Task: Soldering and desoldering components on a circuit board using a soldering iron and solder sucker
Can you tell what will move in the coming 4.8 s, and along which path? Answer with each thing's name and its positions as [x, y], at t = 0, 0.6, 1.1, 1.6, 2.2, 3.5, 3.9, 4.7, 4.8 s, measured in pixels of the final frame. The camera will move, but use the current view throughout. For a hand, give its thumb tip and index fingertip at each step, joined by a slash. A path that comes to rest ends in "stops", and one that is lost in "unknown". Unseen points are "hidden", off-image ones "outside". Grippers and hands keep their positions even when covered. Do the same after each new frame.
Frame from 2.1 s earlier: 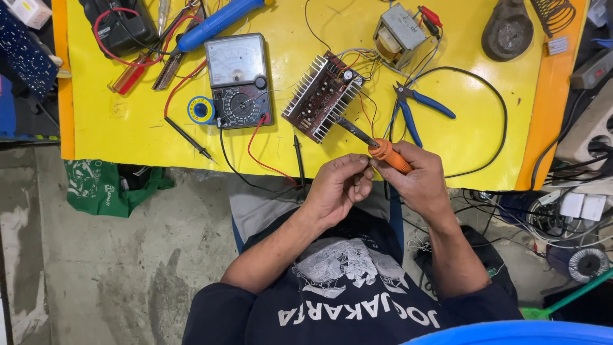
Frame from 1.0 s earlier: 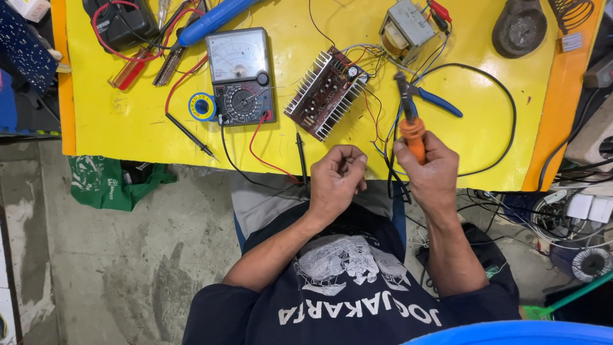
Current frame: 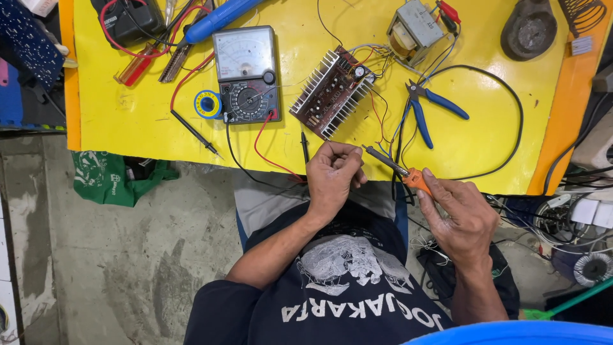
orange-handled soldering iron: [414, 179] [425, 174] [453, 165] [535, 134] [416, 157] [402, 154] [413, 160] [486, 148] [577, 120]
tiny electronic component: [361, 148] [362, 150] [363, 149] [368, 153] [381, 172] [380, 166] [361, 152] [351, 151] [353, 155]
left hand: [358, 155]/[354, 154] [360, 158]/[356, 157] [358, 154]/[361, 152] [360, 157]/[366, 154] [377, 171]/[382, 165] [374, 165]/[377, 167] [356, 152]/[359, 157] [348, 154]/[350, 154] [350, 159]/[352, 156]
right hand: [422, 192]/[428, 175] [434, 186]/[440, 171] [461, 179]/[472, 160] [531, 159]/[556, 147] [395, 176]/[396, 174] [389, 166]/[390, 163] [420, 168]/[417, 151] [491, 165]/[502, 152] [575, 145]/[595, 136]

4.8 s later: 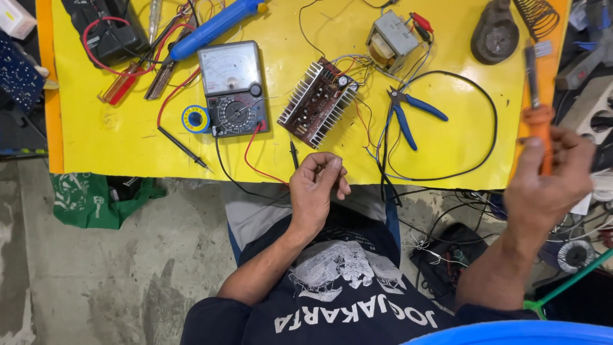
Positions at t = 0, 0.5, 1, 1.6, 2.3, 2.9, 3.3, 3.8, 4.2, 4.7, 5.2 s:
orange-handled soldering iron: [538, 117] [577, 78] [554, 47] [526, 31] stops
tiny electronic component: [340, 159] [341, 183] [315, 170] [314, 177] [313, 169] [309, 149] [304, 145] [304, 140] hidden hidden hidden
left hand: [337, 163]/[339, 161] [335, 189]/[337, 179] [308, 176]/[313, 171] [311, 179]/[316, 176] [307, 171]/[308, 165] [294, 143]/[302, 144] [289, 142]/[298, 147] [294, 140]/[298, 139] [285, 123]/[278, 99] [290, 129]/[283, 107] [293, 128]/[285, 107]
right hand: [539, 140]/[554, 131] [583, 98]/[598, 91] [556, 63]/[557, 71] [318, 187]/[317, 176] [322, 176]/[318, 171] [321, 154]/[323, 144] [314, 153]/[315, 146] [312, 144]/[312, 140] [318, 114]/[322, 109] [323, 114]/[330, 110] [325, 113]/[333, 110]

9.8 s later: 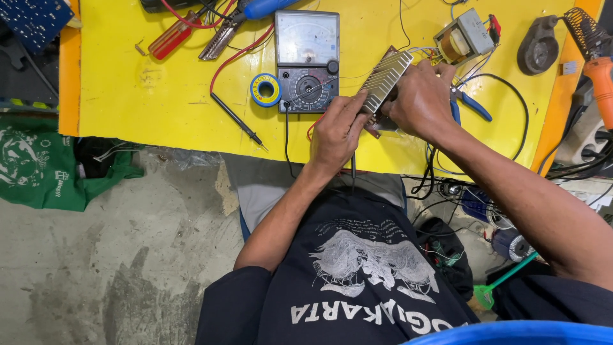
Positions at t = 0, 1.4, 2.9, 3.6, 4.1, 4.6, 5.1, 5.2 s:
brown circuit board with heatsinks: [388, 90] [386, 90] [412, 99] [418, 94] [418, 94] [418, 94] [412, 96] [404, 100]
left hand: [365, 117]/[366, 93] [364, 116]/[365, 93] [409, 143]/[398, 122] [419, 160]/[418, 159] [428, 156]/[428, 156] [427, 148]/[426, 154] [403, 148]/[415, 61] [383, 137]/[402, 60]
right hand: [389, 105]/[388, 101] [386, 102]/[384, 101] [452, 123]/[456, 123] [428, 158]/[430, 156] [433, 155]/[438, 151] [428, 157]/[431, 155] [415, 115]/[419, 123] [411, 113]/[413, 121]

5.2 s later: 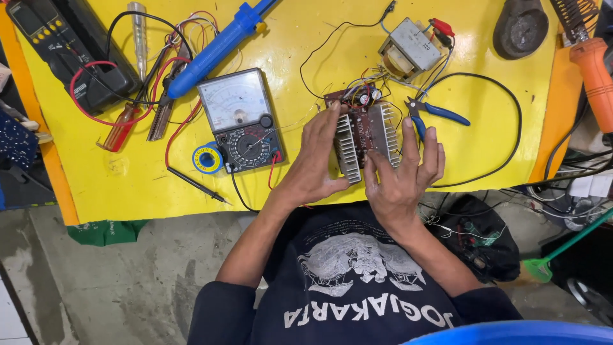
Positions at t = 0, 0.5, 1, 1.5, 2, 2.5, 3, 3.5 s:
left hand: [350, 172]/[339, 102] [357, 180]/[331, 115] [361, 179]/[334, 119] [362, 178]/[333, 120] [360, 178]/[336, 123] [366, 179]/[337, 123] [365, 179]/[339, 123] [363, 185]/[336, 122]
right hand: [372, 147]/[374, 157] [369, 139]/[374, 145] [372, 138]/[376, 146] [372, 140]/[376, 145] [373, 141]/[378, 148] [372, 141]/[375, 145] [372, 142]/[376, 145] [376, 153]/[376, 138]

